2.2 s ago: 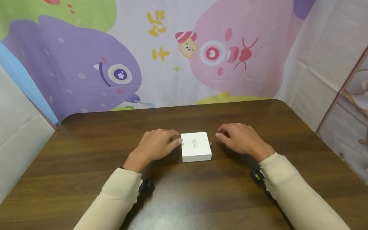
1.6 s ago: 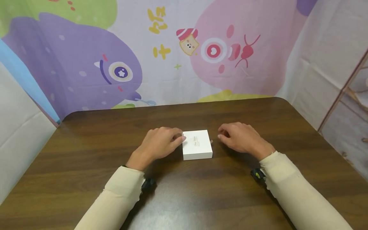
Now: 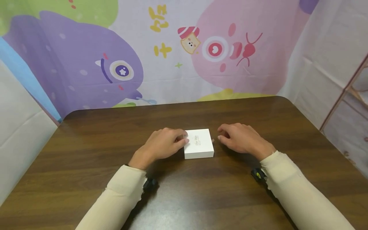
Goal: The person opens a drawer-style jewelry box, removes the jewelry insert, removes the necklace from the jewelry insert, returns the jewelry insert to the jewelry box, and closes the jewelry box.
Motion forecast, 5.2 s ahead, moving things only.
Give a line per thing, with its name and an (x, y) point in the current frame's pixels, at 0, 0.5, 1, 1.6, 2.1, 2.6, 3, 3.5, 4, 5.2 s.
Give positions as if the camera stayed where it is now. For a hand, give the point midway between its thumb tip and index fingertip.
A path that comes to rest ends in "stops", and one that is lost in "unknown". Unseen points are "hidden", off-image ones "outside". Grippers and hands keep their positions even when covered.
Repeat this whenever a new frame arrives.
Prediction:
right hand: (215, 134) (214, 135) (212, 137) (210, 138) (210, 141) (210, 142) (210, 142) (210, 143) (209, 142) (212, 143)

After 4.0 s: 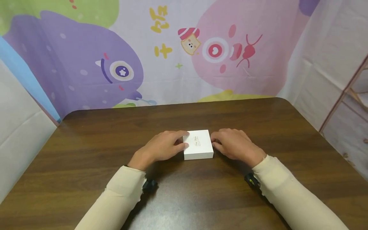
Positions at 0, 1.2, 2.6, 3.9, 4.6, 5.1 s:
right hand: (209, 143) (212, 144) (214, 144) (215, 143) stops

